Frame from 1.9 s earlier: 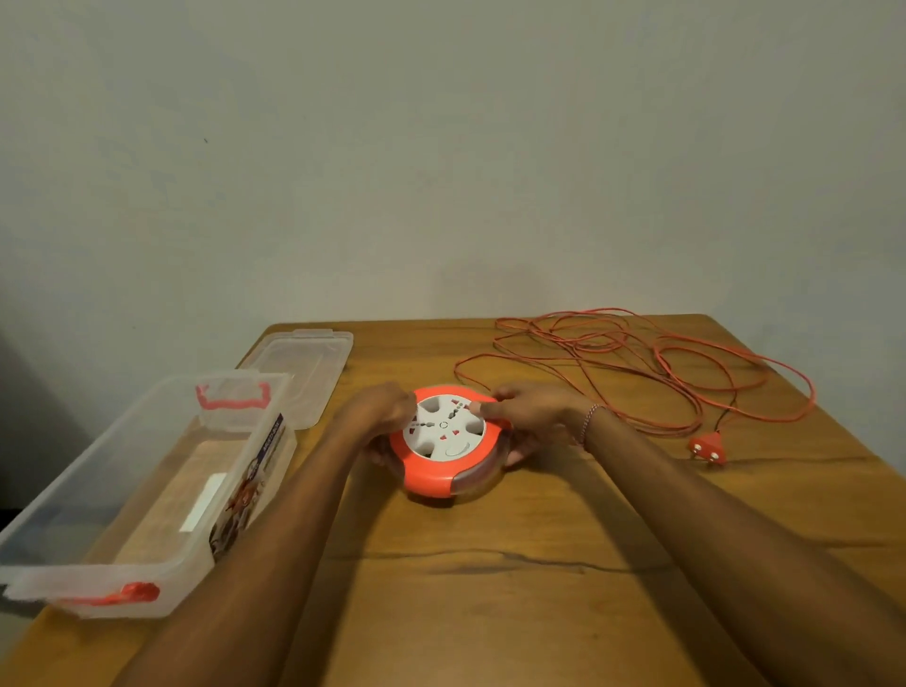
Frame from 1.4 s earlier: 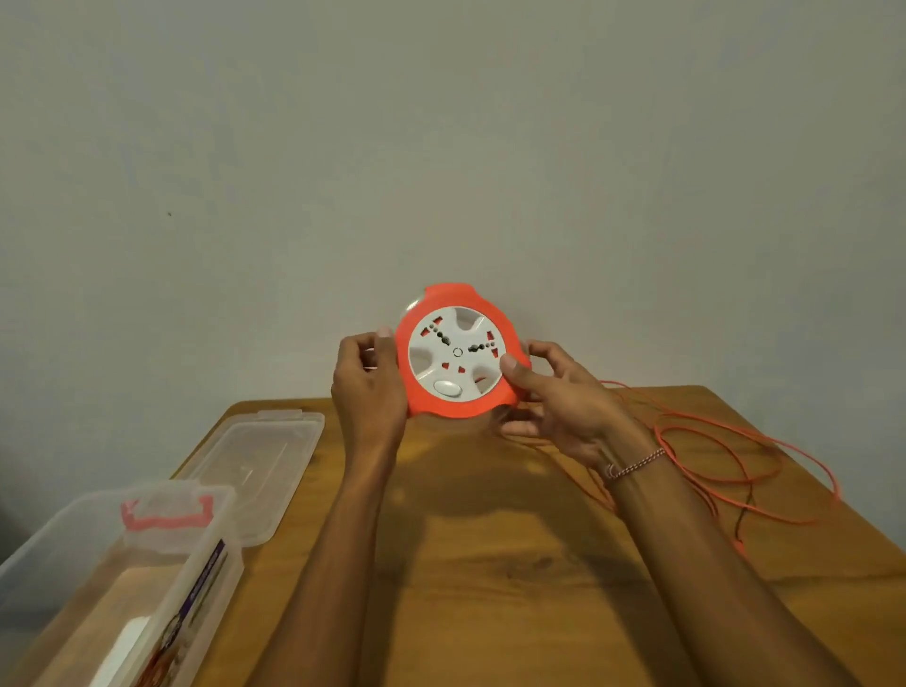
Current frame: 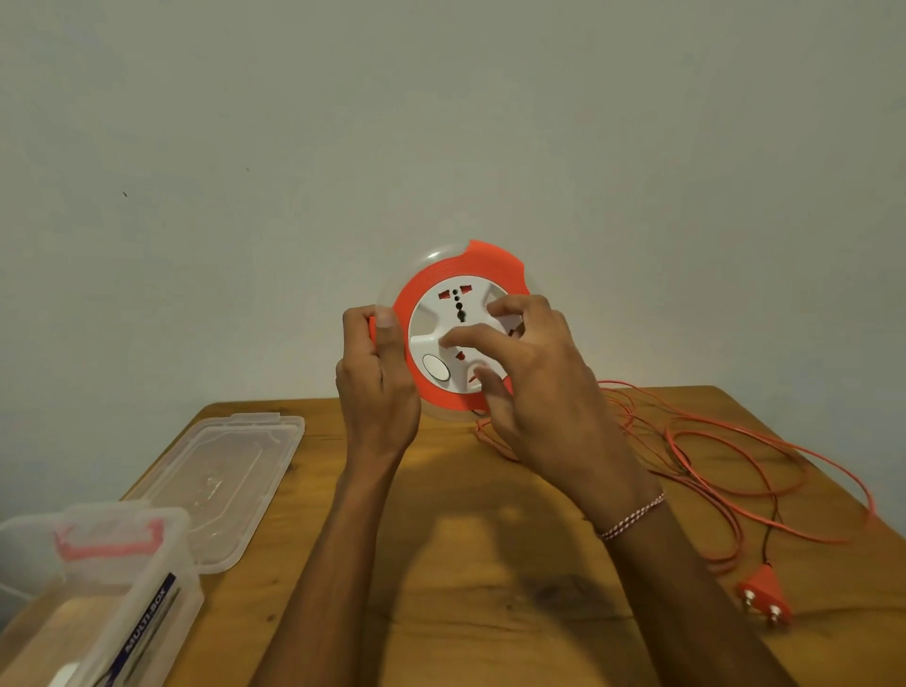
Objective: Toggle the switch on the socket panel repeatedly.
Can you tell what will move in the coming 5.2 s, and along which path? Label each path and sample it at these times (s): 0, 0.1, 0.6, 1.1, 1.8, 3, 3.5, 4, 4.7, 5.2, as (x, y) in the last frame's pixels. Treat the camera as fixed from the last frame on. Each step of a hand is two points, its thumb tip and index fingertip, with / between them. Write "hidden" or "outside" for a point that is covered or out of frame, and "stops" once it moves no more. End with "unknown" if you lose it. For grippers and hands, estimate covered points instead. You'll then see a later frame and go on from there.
orange and white extension cord reel: (463, 331) (467, 331) (487, 337) (485, 335) (495, 338) (489, 344) (494, 348) (488, 362) (480, 325) (489, 331)
left hand: (386, 314)/(389, 308) (390, 313)/(394, 308) (414, 318)/(413, 309) (409, 317)/(412, 309) (421, 319)/(419, 308) (412, 318)/(417, 313) (420, 318)/(425, 313) (409, 309)/(427, 309) (403, 306)/(411, 302) (414, 312)/(422, 300)
right hand: (469, 382)/(451, 330) (469, 382)/(452, 313) (454, 349)/(502, 290) (491, 389)/(465, 339) (475, 353)/(510, 297) (498, 373)/(493, 326) (474, 377)/(489, 301) (543, 328)/(537, 307) (541, 324)/(545, 307) (495, 402)/(466, 334)

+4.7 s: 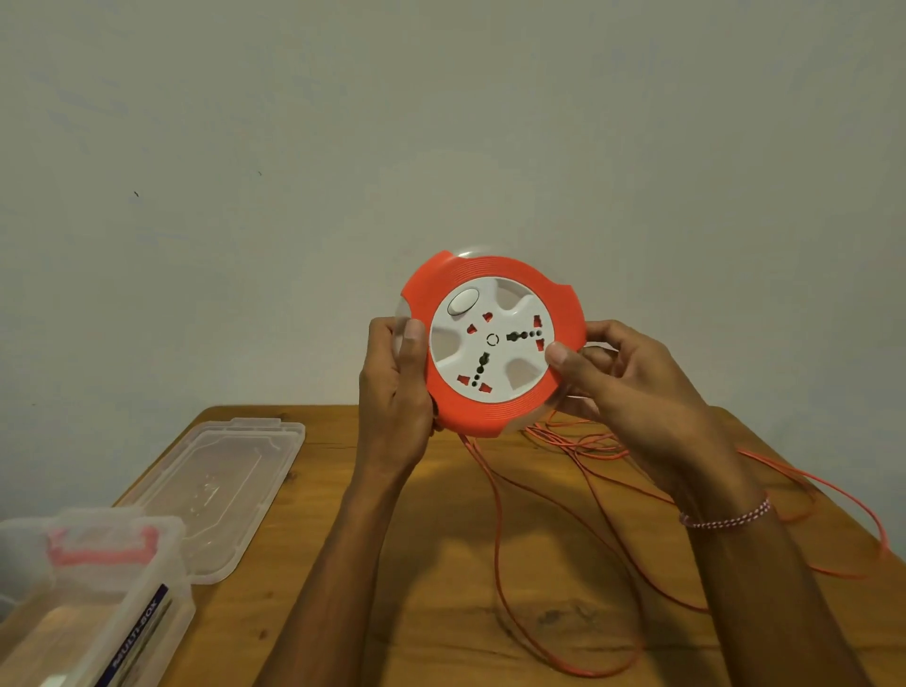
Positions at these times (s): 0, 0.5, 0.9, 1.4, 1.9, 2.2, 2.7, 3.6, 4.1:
orange and white extension cord reel: (491, 341) (500, 349) (517, 354) (510, 343) (493, 355) (496, 359) (509, 366) (503, 362) (488, 356)
left hand: (414, 320)/(421, 316) (425, 327)/(433, 314) (441, 329)/(450, 323) (429, 324)/(445, 326) (409, 319)/(428, 322) (415, 320)/(427, 317) (430, 322)/(440, 323) (424, 323)/(434, 319) (403, 316)/(418, 320)
right hand: (553, 343)/(557, 325) (503, 421)/(476, 351) (486, 383)/(517, 311) (547, 326)/(586, 281) (526, 345)/(559, 269) (506, 436)/(474, 376) (480, 402)/(498, 327) (501, 415)/(484, 339) (505, 395)/(496, 341)

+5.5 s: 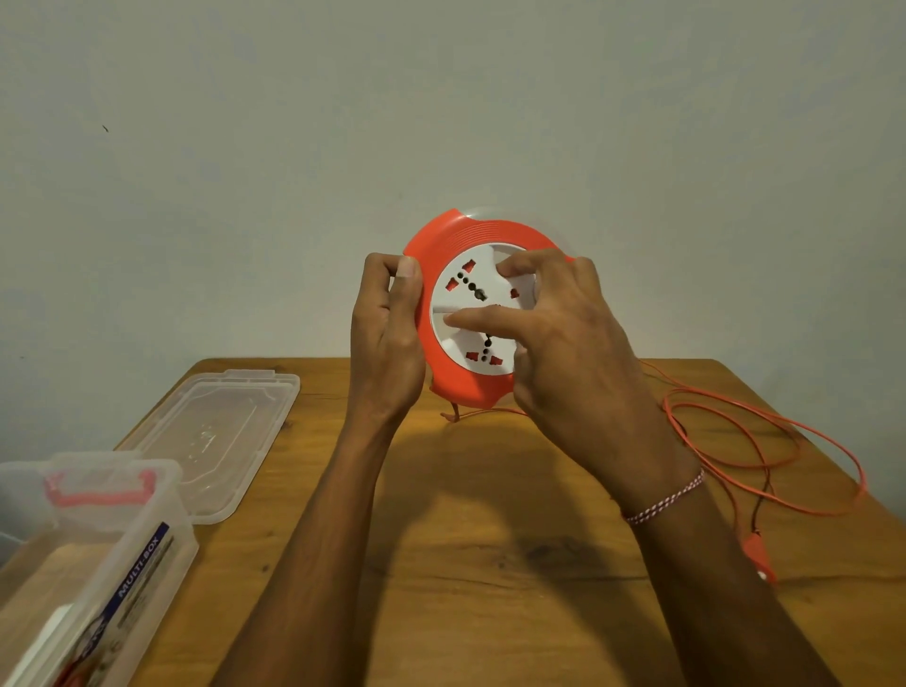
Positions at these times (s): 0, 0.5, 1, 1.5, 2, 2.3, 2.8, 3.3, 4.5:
orange and white extension cord reel: (491, 309) (495, 307) (497, 310) (501, 306) (492, 306) (497, 310) (495, 306) (502, 308) (508, 315)
left hand: (406, 258)/(418, 256) (408, 257)/(420, 257) (409, 258)/(422, 259) (409, 259)/(424, 262) (400, 259)/(418, 262) (407, 261)/(422, 261) (404, 258)/(423, 261) (408, 258)/(427, 263) (420, 263)/(437, 266)
right hand: (492, 375)/(464, 307) (475, 318)/(503, 259) (485, 397)/(463, 325) (484, 299)/(513, 246) (499, 383)/(466, 312) (494, 371)/(472, 298) (501, 330)/(497, 282) (475, 347)/(492, 266) (466, 319)/(520, 249)

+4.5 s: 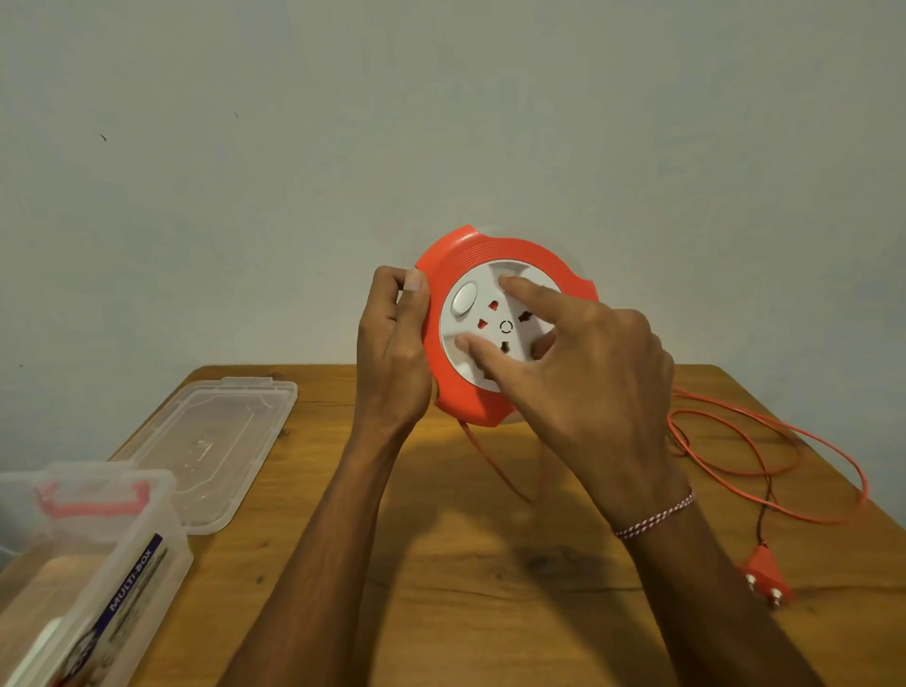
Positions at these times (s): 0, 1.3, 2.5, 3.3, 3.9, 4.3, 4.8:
left hand: (415, 272)/(432, 275) (402, 267)/(422, 273) (396, 268)/(417, 271) (398, 270)/(422, 284) stops
right hand: (461, 329)/(515, 258) (499, 341)/(495, 303) (492, 392)/(467, 333) (496, 358)/(486, 304) (486, 370)/(481, 288) (485, 330)/(501, 278) (498, 399)/(470, 320)

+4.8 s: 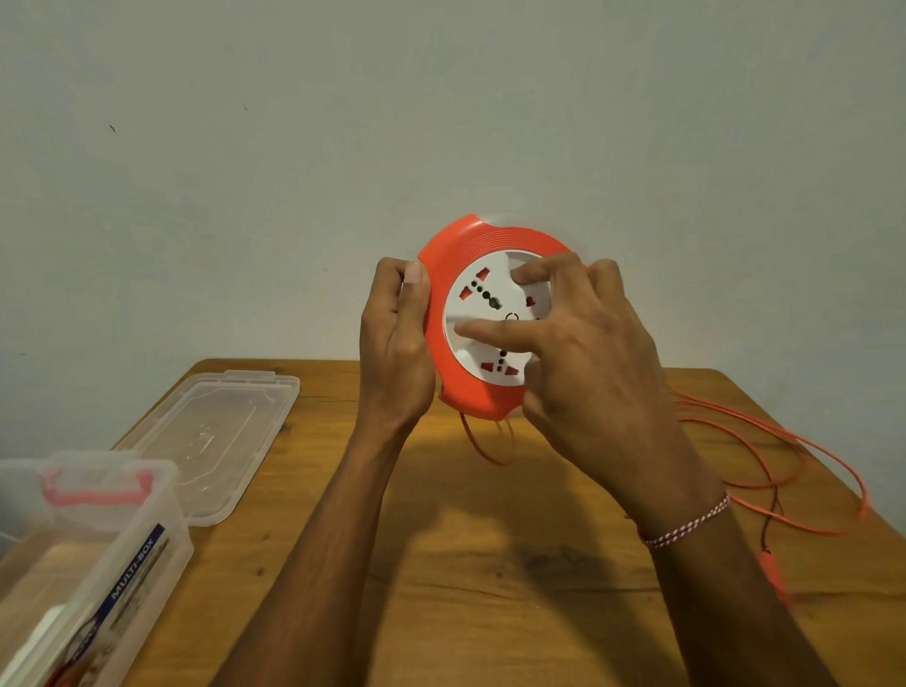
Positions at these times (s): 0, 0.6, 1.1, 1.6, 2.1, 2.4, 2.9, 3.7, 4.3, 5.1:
left hand: (412, 265)/(433, 268) (400, 262)/(424, 272) (395, 260)/(417, 269) (403, 262)/(424, 265) (400, 261)/(422, 267) (401, 262)/(426, 275) (394, 258)/(419, 265) (400, 261)/(427, 276) stops
right hand: (503, 397)/(477, 317) (504, 361)/(490, 305) (495, 402)/(469, 330) (464, 336)/(499, 255) (492, 403)/(474, 335) (480, 361)/(492, 276) (492, 377)/(478, 333) (483, 318)/(513, 269) (506, 386)/(475, 318) (497, 406)/(472, 335)

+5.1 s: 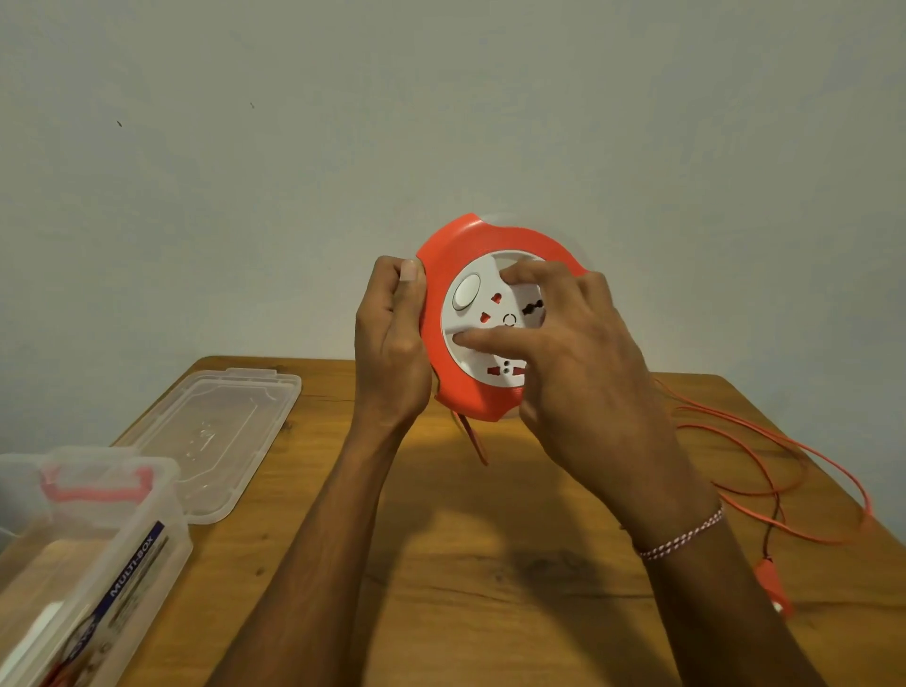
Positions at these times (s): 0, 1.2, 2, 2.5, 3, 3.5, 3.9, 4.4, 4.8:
right hand: (500, 408)/(477, 337) (507, 394)/(481, 317) (503, 400)/(475, 328) (473, 328)/(520, 255) (504, 396)/(476, 326) (470, 345)/(508, 265) (485, 373)/(475, 316) (498, 386)/(492, 296) (486, 333)/(511, 273)

